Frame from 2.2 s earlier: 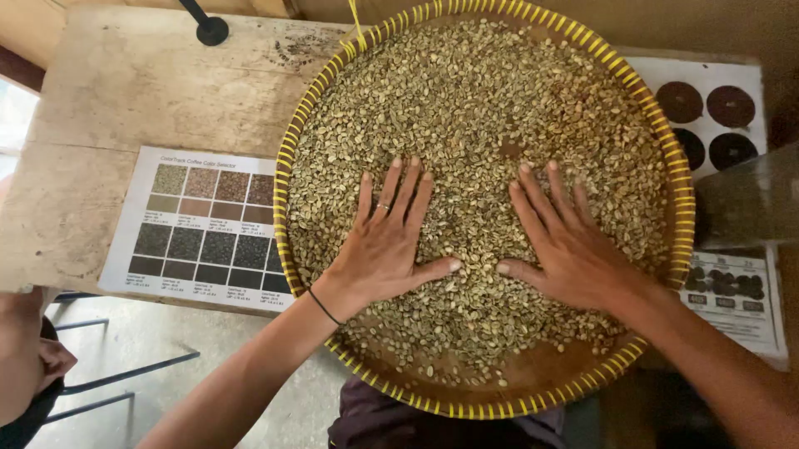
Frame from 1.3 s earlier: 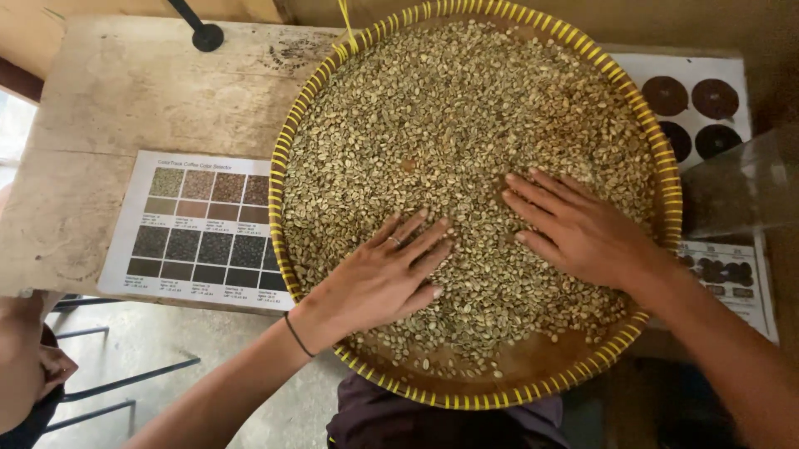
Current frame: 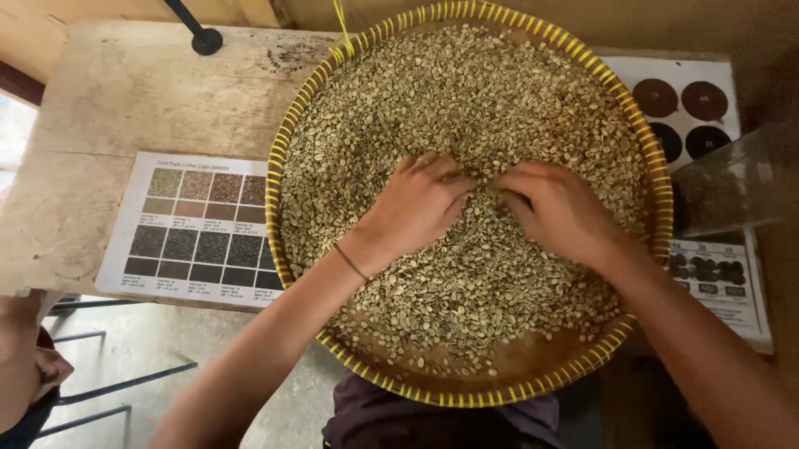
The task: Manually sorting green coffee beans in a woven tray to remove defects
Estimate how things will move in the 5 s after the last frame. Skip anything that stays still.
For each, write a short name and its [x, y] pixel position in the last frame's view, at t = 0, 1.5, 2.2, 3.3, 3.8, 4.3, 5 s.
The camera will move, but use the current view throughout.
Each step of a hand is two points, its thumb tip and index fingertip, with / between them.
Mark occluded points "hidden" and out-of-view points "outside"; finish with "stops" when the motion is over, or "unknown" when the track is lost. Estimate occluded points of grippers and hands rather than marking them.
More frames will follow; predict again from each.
left hand: [466, 200]/[471, 192] [470, 173]/[478, 168] [468, 165]/[478, 162] [468, 149]/[478, 149] [446, 137]/[465, 146] [446, 149]/[458, 148] [459, 168]/[465, 163]
right hand: [502, 198]/[493, 192] [518, 170]/[515, 158] [513, 192]/[503, 190] [515, 156]/[514, 147] [485, 176]/[483, 169] [502, 158]/[497, 163] [508, 168]/[499, 167]

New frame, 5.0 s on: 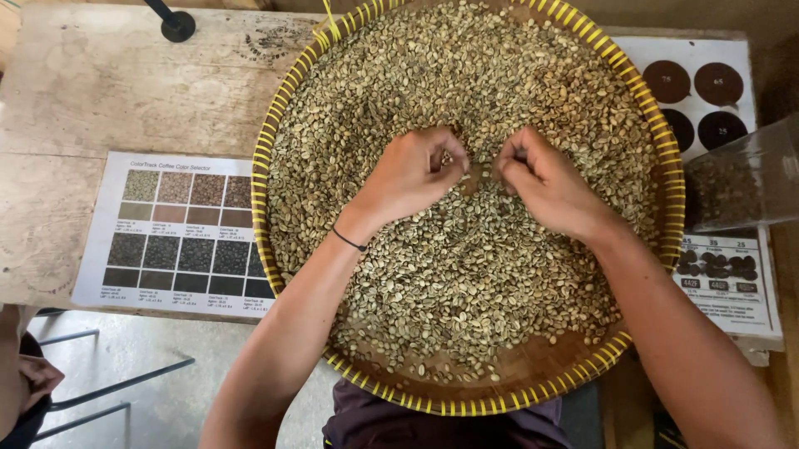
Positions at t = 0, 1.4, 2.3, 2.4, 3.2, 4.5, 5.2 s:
left hand: [457, 170]/[464, 164] [436, 205]/[429, 210] [434, 206]/[434, 204] [433, 206]/[432, 206] [416, 156]/[429, 160] [445, 212]/[447, 212] [456, 193]/[449, 193]
right hand: [510, 169]/[500, 168] [473, 190]/[456, 193] [485, 182]/[469, 184] [477, 179]/[463, 186] [457, 210]/[454, 207] [482, 211]/[475, 197] [480, 205]/[473, 195]

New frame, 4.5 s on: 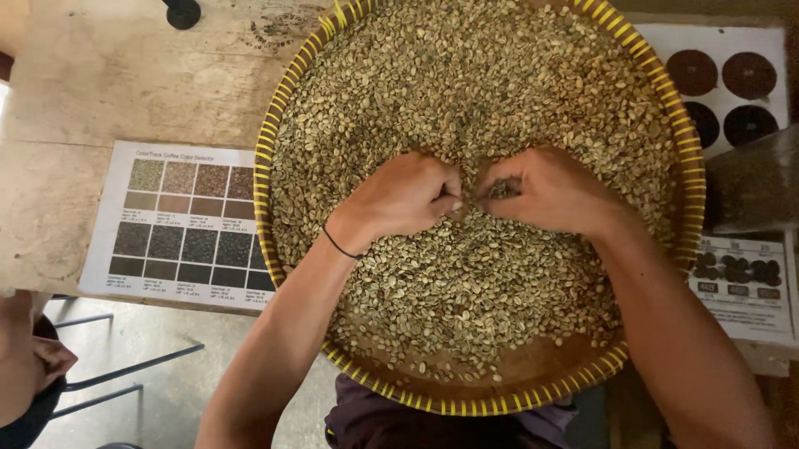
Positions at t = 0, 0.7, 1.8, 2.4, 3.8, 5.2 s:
small bunch of dark defective coffee beans: [504, 188] [499, 195] hidden [531, 183] [514, 183] hidden
left hand: [452, 208]/[453, 208] [464, 189]/[456, 188] [449, 142]/[456, 170] [473, 181]/[484, 184] [474, 158]/[492, 163] [461, 129]/[470, 165]
right hand: [490, 208]/[483, 192] [488, 201]/[481, 191] [498, 198]/[500, 196] [510, 197]/[499, 183] [501, 200]/[494, 183] [498, 216]/[495, 214]

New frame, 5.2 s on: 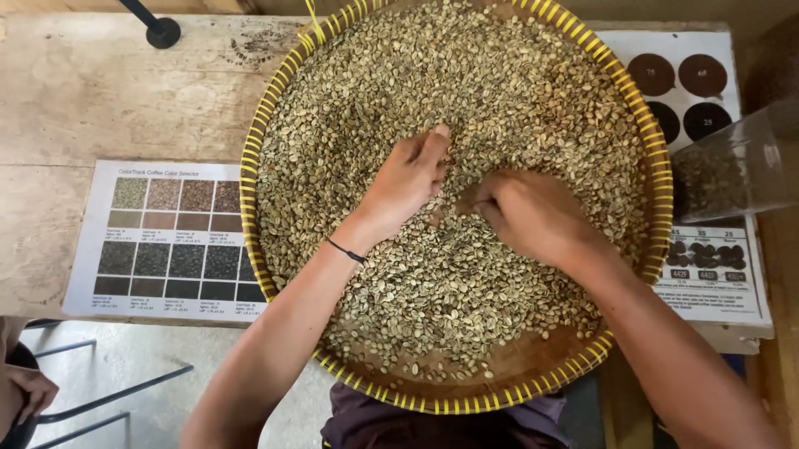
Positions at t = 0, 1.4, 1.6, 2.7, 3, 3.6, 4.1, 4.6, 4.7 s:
small bunch of dark defective coffee beans: hidden [546, 184] [531, 193] hidden hidden [536, 193] [516, 210] [508, 213] [506, 214]
left hand: [440, 132]/[450, 166] [486, 213]/[492, 218] [489, 209]/[487, 218] [507, 197]/[513, 196] [483, 202]/[483, 207] [452, 182]/[468, 175] [463, 209]/[469, 204] [446, 209]/[457, 210] [452, 205]/[458, 209]
right hand: [479, 214]/[477, 212] [523, 187]/[512, 179] [514, 186]/[505, 181] [560, 162]/[543, 157] [541, 173]/[532, 172] [515, 195]/[503, 185] [498, 217]/[492, 207] [487, 213]/[487, 205] [485, 213]/[486, 202]

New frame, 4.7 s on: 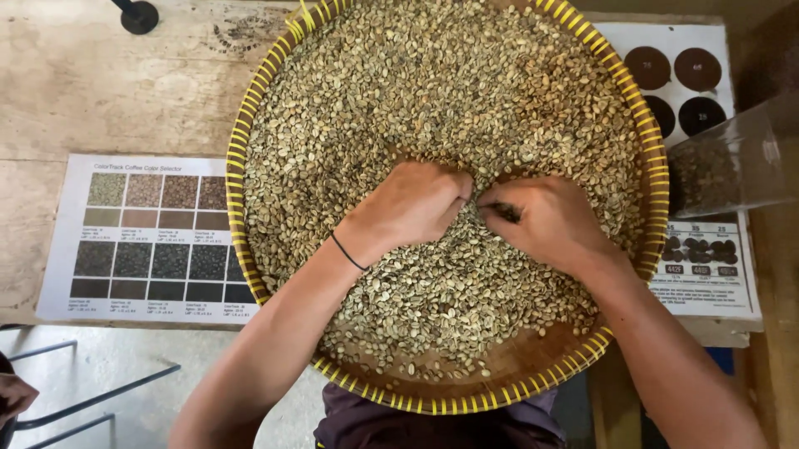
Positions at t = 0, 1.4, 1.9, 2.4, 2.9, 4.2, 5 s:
small bunch of dark defective coffee beans: [504, 212] hidden [544, 195] [529, 208] hidden [505, 199] hidden
left hand: [449, 204]/[455, 208] [432, 161]/[444, 175] [438, 213]/[440, 209] [428, 137]/[430, 138] [438, 222]/[444, 222] [431, 220]/[438, 220] [404, 143]/[419, 151]
right hand: [483, 212]/[483, 200] [494, 207]/[483, 196] [521, 164]/[520, 158] [505, 170]/[519, 206] [479, 223]/[471, 221] [484, 208]/[470, 198] [467, 233]/[467, 229]

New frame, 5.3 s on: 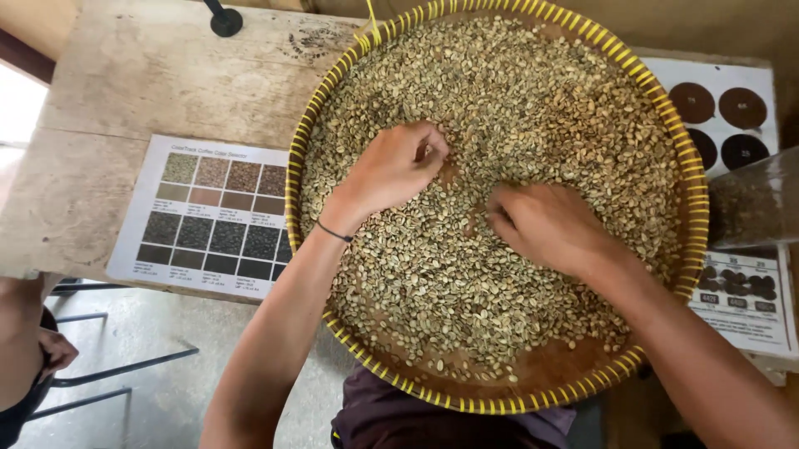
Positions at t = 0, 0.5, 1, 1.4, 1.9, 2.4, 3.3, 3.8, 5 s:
small bunch of dark defective coffee beans: hidden [488, 178] [472, 166] hidden hidden hidden [490, 178] hidden hidden
left hand: [433, 160]/[444, 158] [418, 186]/[421, 183] [405, 139]/[420, 145] [393, 145]/[413, 140] [429, 179]/[440, 177] [429, 163]/[427, 167] [428, 186]/[439, 184] [429, 178]/[431, 178] [451, 196]/[453, 196]
right hand: [500, 227]/[497, 218] [482, 191]/[479, 189] [460, 169]/[451, 162] [466, 178]/[460, 181] [470, 186]/[465, 186] [473, 173]/[460, 174] [472, 163]/[464, 167] [446, 210]/[443, 210] [502, 181]/[488, 179]

